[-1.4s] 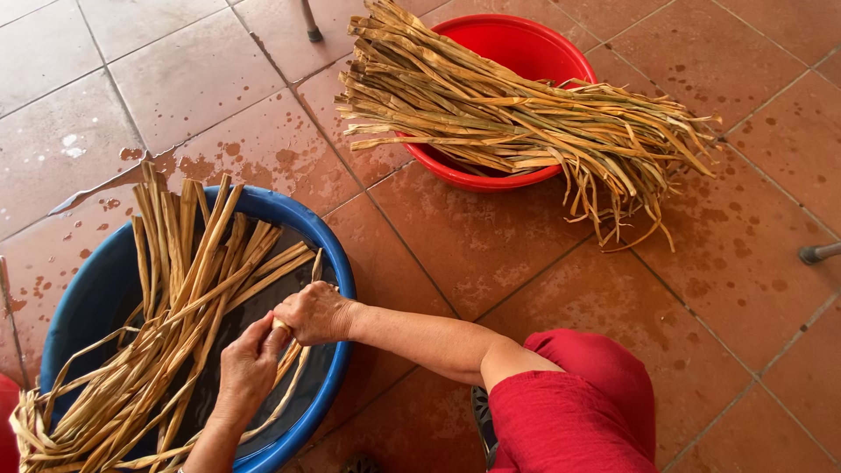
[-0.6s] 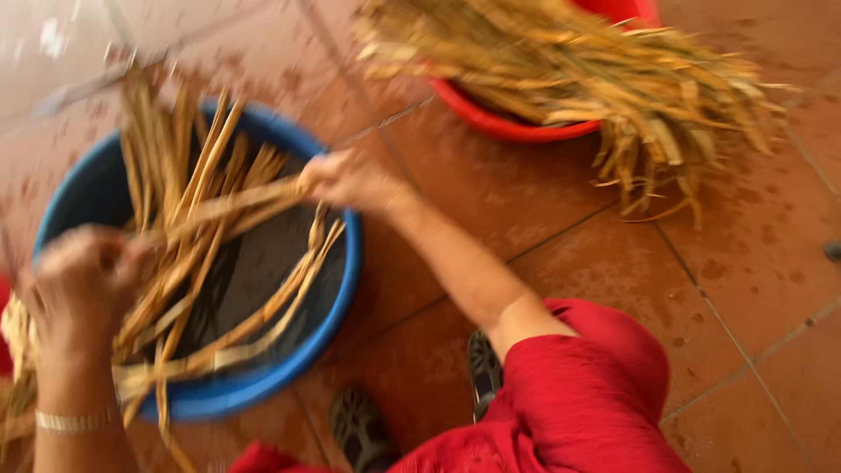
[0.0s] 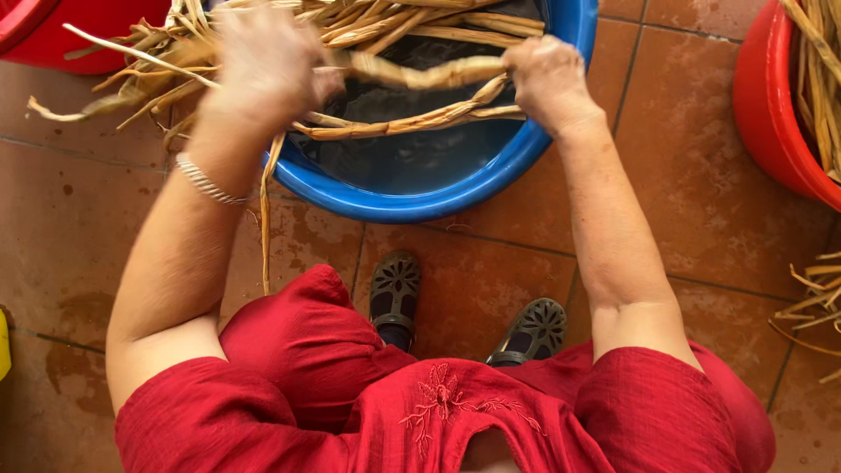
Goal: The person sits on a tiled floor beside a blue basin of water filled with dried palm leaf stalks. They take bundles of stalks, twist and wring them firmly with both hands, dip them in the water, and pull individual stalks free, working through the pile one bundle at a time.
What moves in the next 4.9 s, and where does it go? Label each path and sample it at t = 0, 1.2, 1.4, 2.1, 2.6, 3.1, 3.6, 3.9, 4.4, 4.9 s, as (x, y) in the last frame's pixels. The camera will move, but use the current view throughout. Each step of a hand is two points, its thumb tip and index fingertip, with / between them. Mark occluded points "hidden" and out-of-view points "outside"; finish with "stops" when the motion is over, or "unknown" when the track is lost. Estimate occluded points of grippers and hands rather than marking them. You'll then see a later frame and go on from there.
small bundle of dried stalks: (374, 70) (381, 152) (418, 93) (441, 106) (455, 83) (470, 107) (465, 111) (445, 109) (431, 141) (407, 101)
left hand: (341, 87)/(309, 55) (394, 56)/(393, 51) (408, 87)/(406, 84) (407, 106)/(414, 99) (477, 70)/(481, 83) (525, 92)/(507, 108) (491, 120)/(473, 116) (467, 108)/(456, 105) (435, 160)/(428, 136) (429, 98)/(422, 108)
right hand: (515, 68)/(505, 64) (438, 124)/(442, 93) (464, 54)/(451, 58) (536, 20)/(528, 1) (527, 24)/outside outside/(523, 12) outside outside/(549, 26) (479, 131)/(476, 103) (502, 36)/(525, 17)

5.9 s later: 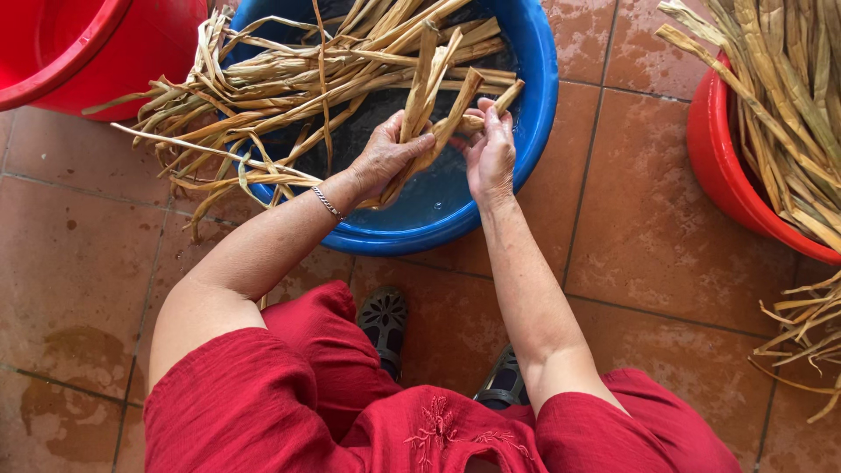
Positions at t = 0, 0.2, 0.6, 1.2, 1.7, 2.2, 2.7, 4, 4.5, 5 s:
small bundle of dried stalks: (407, 151) (418, 141) (437, 148) (424, 135) (441, 151) (448, 179) (457, 152) (402, 172) (406, 182) (468, 148)
left hand: (433, 139)/(432, 122) (445, 144)/(443, 120) (455, 160)/(456, 144) (454, 138)/(451, 120) (467, 165)/(460, 138) (462, 200)/(454, 178) (396, 167)/(392, 158) (365, 176)/(364, 173) (371, 153)/(366, 139) (404, 183)/(440, 117)
right hand: (495, 102)/(484, 94) (455, 107)/(463, 96) (509, 96)/(480, 106) (463, 110)/(453, 101) (480, 105)/(477, 75) (542, 79)/(517, 92) (722, 34)/(685, 75) (466, 136)/(467, 128) (479, 150)/(491, 136) (576, 95)/(583, 99)

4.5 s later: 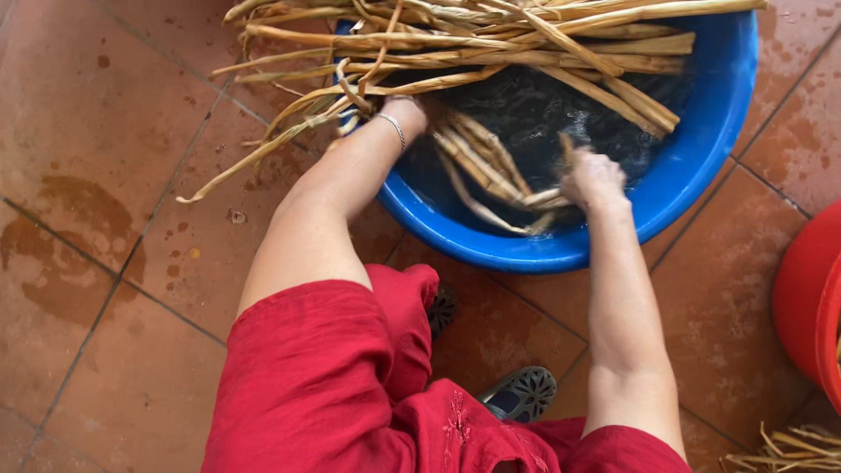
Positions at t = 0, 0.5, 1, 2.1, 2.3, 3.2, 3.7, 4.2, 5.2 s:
small bundle of dried stalks: (473, 158) (562, 167) (505, 194) (497, 171) (497, 177) (496, 182) (495, 204) (493, 186) (521, 201)
left hand: (449, 110)/(450, 91) (494, 178)/(562, 121) (603, 218)/(595, 211) (577, 207)/(578, 200) (577, 215)/(585, 206) (575, 211)/(568, 202) (583, 232)/(584, 220) (580, 202)/(581, 194) (635, 181)/(645, 180)
right hand: (565, 160)/(583, 150) (727, 174)/(730, 179) (688, 215)/(703, 189) (663, 245)/(739, 266) (635, 242)/(664, 228) (596, 250)/(598, 235) (589, 242)/(587, 235) (600, 249)/(607, 235) (674, 164)/(666, 169)

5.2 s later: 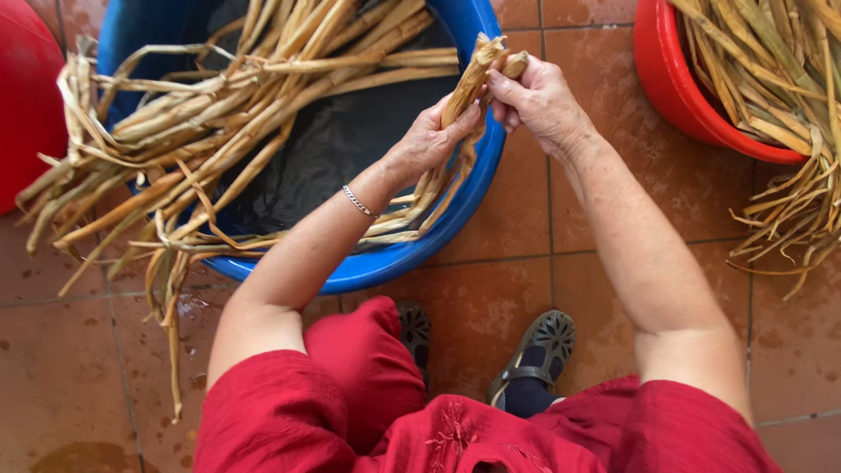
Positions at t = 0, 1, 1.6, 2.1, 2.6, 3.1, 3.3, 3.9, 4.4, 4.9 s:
small bundle of dried stalks: (431, 177) (300, 43) (343, 14) (376, 3) outside outside outside (773, 4) hidden hidden
loose pile of dried stalks: (236, 105) (236, 105) (236, 105) (236, 105) (236, 105) (236, 105) (236, 105) (236, 105) (251, 89) (252, 116)
left hand: (475, 108)/(487, 99) outside outside unknown
right hand: (490, 74)/(490, 81) (333, 90)/(332, 26) (373, 15)/(343, 23) (515, 104)/(516, 100) (729, 60)/(732, 43) (836, 30)/outside (661, 22)/outside outside (643, 20)/outside (426, 192)/(401, 164)

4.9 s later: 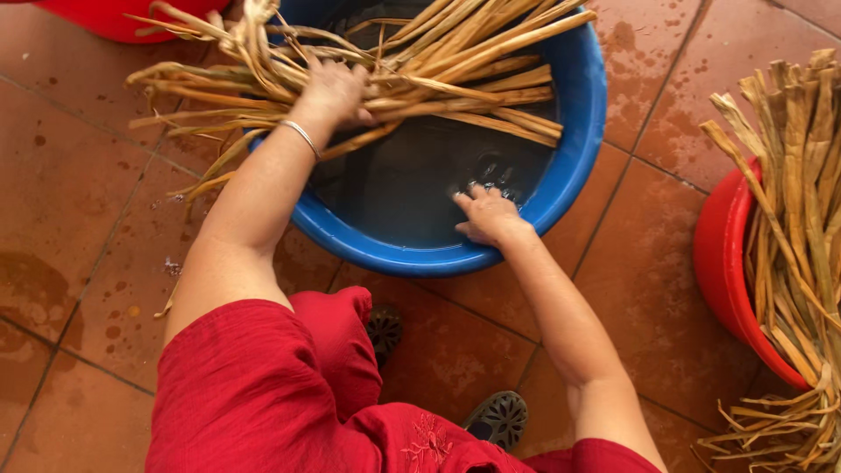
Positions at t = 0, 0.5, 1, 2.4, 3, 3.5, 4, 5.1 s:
loose pile of dried stalks: (361, 85) (364, 113) (354, 126) (352, 89) stops
long thin dried stalk: hidden hidden (394, 165) (459, 222) (475, 252) (513, 265) (448, 204) (377, 246)
left hand: (380, 130)/(360, 70) (359, 123)/(386, 115) (367, 173)/(374, 129) (576, 160)/(557, 186) (528, 225)/(509, 226) (471, 241)/(465, 233) (377, 194)/(382, 190) (450, 145)/(463, 133)
right hand: (459, 231)/(452, 196) (457, 178)/(471, 159) (485, 137)/(482, 151) (647, 130)/(601, 131) (708, 170)/(697, 170) (807, 192)/(792, 190) unknown

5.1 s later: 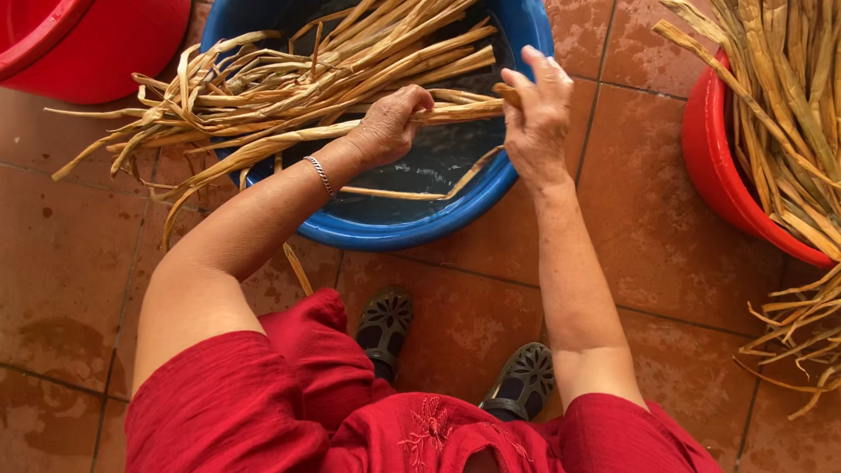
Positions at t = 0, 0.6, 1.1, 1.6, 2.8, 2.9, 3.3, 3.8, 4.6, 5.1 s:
thick dried stalk: (348, 127) (318, 87) (347, 109) (363, 152) (361, 175) (368, 137) (344, 118) (328, 93) (358, 139) (386, 167)
left hand: (419, 120)/(428, 105) (388, 99)/(397, 87) (404, 109)/(399, 87) (424, 143)/(420, 151) (418, 152)/(419, 129) (392, 157)/(391, 119) (384, 125)/(385, 104) (385, 104)/(391, 91) (412, 133)/(406, 132) (431, 162)/(443, 124)
right hand: (508, 96)/(508, 76) (465, 130)/(456, 133) (450, 138)/(442, 137) (457, 141)/(457, 140) (469, 122)/(463, 128) (496, 106)/(487, 111) (485, 108)/(481, 72) (447, 135)/(441, 141) (448, 139)/(447, 132) (449, 141)/(446, 127)

